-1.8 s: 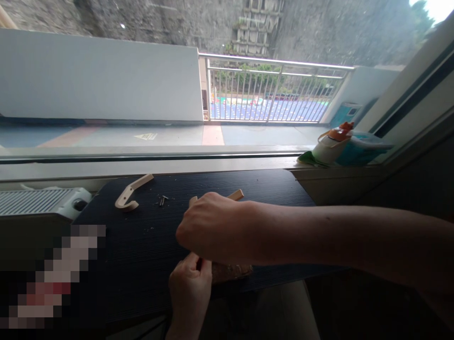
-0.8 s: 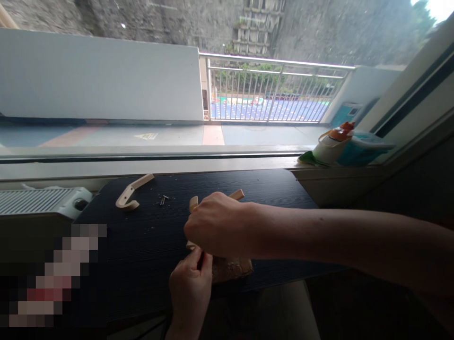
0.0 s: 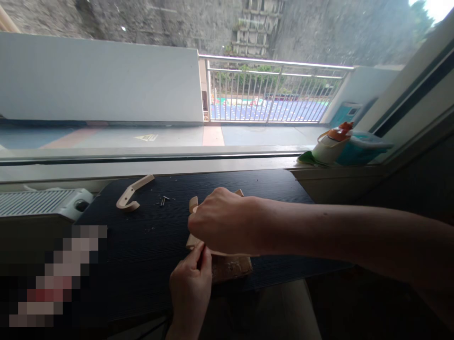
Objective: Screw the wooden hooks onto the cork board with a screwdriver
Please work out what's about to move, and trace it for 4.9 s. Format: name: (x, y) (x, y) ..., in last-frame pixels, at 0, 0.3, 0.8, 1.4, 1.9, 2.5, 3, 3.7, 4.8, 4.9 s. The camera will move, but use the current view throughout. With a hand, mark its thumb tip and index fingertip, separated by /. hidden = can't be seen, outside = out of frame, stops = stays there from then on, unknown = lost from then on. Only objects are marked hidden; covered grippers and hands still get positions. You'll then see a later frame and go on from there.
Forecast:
curved wooden hook: (219, 252) (190, 247) (222, 251) (221, 252) (216, 252) (221, 250) (222, 250) (192, 246) (223, 256) (224, 255)
left hand: (203, 249)/(206, 242) (204, 249)/(208, 256) (204, 248)/(209, 248) (203, 249)/(208, 245) (203, 249)/(207, 250) (206, 247)/(206, 240) (207, 248)/(208, 247) (202, 254)/(207, 262) (204, 252)/(208, 262) (204, 251)/(209, 259)

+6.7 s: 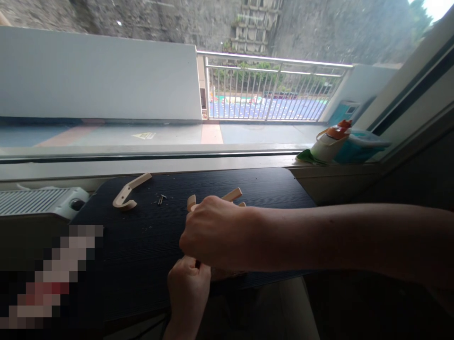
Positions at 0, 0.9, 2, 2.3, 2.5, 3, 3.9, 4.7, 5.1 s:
black-handled screwdriver: (198, 263) hidden (250, 246) (248, 226) (247, 226) (248, 224) (255, 220) (238, 227) (212, 233)
curved wooden hook: hidden hidden (225, 249) (222, 240) (218, 240) (221, 241) (221, 246) stops
left hand: (201, 251)/(205, 265) (202, 252)/(207, 264) (207, 244)/(206, 237) (207, 244)/(206, 236) (210, 246)/(202, 235) (202, 242)/(194, 221) (207, 275)/(207, 257) (218, 261)/(210, 240) (218, 264)/(210, 242)
right hand: (208, 233)/(215, 243) (201, 234)/(207, 246) (256, 260)/(245, 238) (253, 233)/(243, 226) (253, 234)/(243, 224) (252, 229)/(243, 222) (260, 226)/(253, 214) (232, 227)/(237, 218) (207, 225)/(216, 219)

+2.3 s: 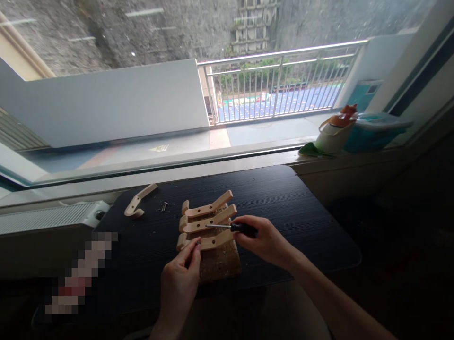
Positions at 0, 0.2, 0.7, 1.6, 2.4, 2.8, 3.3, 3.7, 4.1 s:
black-handled screwdriver: (233, 228) (232, 228) (233, 226) (239, 222) (218, 229) (193, 236) (193, 232) (189, 238) (190, 237)
left hand: (198, 246)/(200, 239) (199, 249)/(195, 238) (189, 245)/(182, 225) (196, 276)/(195, 259) (206, 263)/(200, 243) stops
right hand: (237, 235)/(229, 228) (237, 236)/(229, 227) (236, 231)/(229, 224) (241, 227)/(238, 216) (209, 230)/(218, 221) (184, 229)/(198, 223) (180, 228)/(194, 218) (178, 236)/(189, 226) (180, 233)/(189, 223)

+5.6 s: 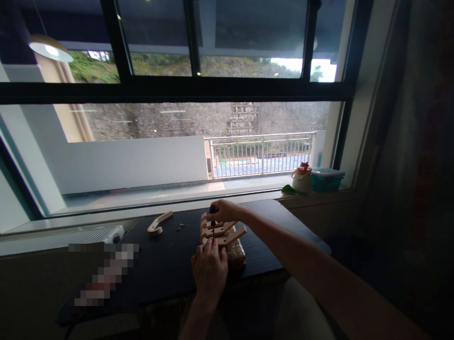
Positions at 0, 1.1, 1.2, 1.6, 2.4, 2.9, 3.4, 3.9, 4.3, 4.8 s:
black-handled screwdriver: (214, 220) (211, 222) (212, 223) (256, 199) (241, 221) (239, 219) (240, 218) (239, 219) (240, 221) (243, 229)
curved wooden hook: (223, 241) (223, 240) (222, 239) (224, 242) (220, 232) (216, 234) (218, 236) stops
left hand: (221, 249)/(217, 239) (217, 244)/(218, 242) (216, 244)/(218, 242) (212, 242)/(216, 238) (211, 230)/(215, 228) (208, 235)/(211, 234) (209, 238)/(211, 238) (210, 237)/(210, 237) (210, 238)/(211, 237) (211, 241)/(213, 239)
right hand: (207, 220)/(210, 217) (206, 220)/(207, 218) (206, 219)/(210, 217) (251, 191)/(249, 193) (231, 223)/(233, 224) (228, 219)/(230, 223) (228, 219)/(230, 224) (227, 219)/(230, 223) (229, 221)/(230, 225) (233, 229)/(234, 232)

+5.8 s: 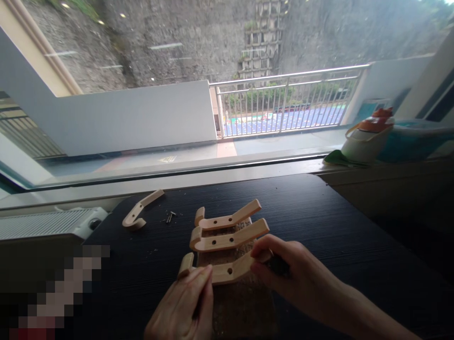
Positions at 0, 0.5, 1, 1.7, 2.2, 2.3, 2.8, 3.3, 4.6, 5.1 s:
black-handled screwdriver: (277, 264) (273, 201) (255, 250) (276, 220) (212, 246) (211, 246) (209, 247) (204, 243) (201, 251) (199, 246)
left hand: (206, 287)/(211, 271) (208, 278)/(209, 265) (208, 280)/(208, 269) (208, 274)/(206, 267) (207, 276)/(205, 271) (208, 277)/(205, 271) (207, 277)/(206, 272) (206, 278)/(207, 273) (196, 273)/(190, 250) (205, 270)/(204, 261)
right hand: (258, 269)/(253, 259) (259, 212)/(256, 218) (246, 260)/(240, 247) (248, 221)/(250, 222) (198, 227)/(208, 231) (197, 227)/(208, 230) (196, 226)/(206, 229) (186, 235)/(197, 234) (183, 241)/(191, 236) (183, 244)/(190, 237)

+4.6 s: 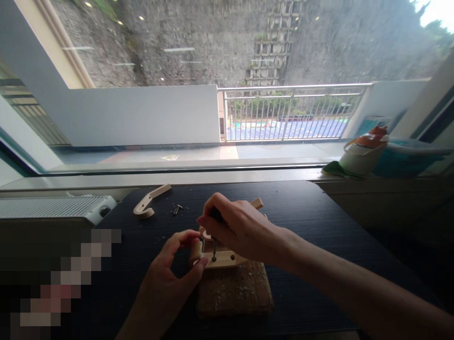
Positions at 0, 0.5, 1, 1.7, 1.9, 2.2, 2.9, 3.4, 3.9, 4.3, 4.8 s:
black-handled screwdriver: (215, 231) (213, 228) (215, 225) (219, 222) (225, 225) (215, 248) (227, 252) hidden hidden hidden (231, 241)
curved wooden hook: (228, 258) (228, 260) (228, 258) (230, 258) (231, 257) (226, 260) (232, 260) (218, 261) (217, 260) (233, 258) (236, 257)
small metal screw: (214, 259) (214, 260) hidden hidden hidden hidden (230, 259) hidden hidden hidden hidden
left hand: (204, 255)/(199, 236) (212, 254)/(211, 247) (214, 255)/(211, 255) (214, 255)/(210, 256) (214, 255)/(211, 257) (216, 256)/(210, 264) (229, 264)/(226, 253) (228, 260)/(221, 242) (227, 258)/(223, 259) (228, 257)/(226, 257) (229, 257)/(227, 255)
right hand: (202, 222)/(206, 220) (201, 224)/(206, 220) (201, 230)/(205, 224) (217, 231)/(217, 232) (232, 229)/(235, 234) (229, 240)/(230, 248) (236, 246)/(237, 255) (235, 249)/(239, 259) (238, 246)/(243, 251) (238, 244)/(239, 250) (240, 241)/(240, 243)

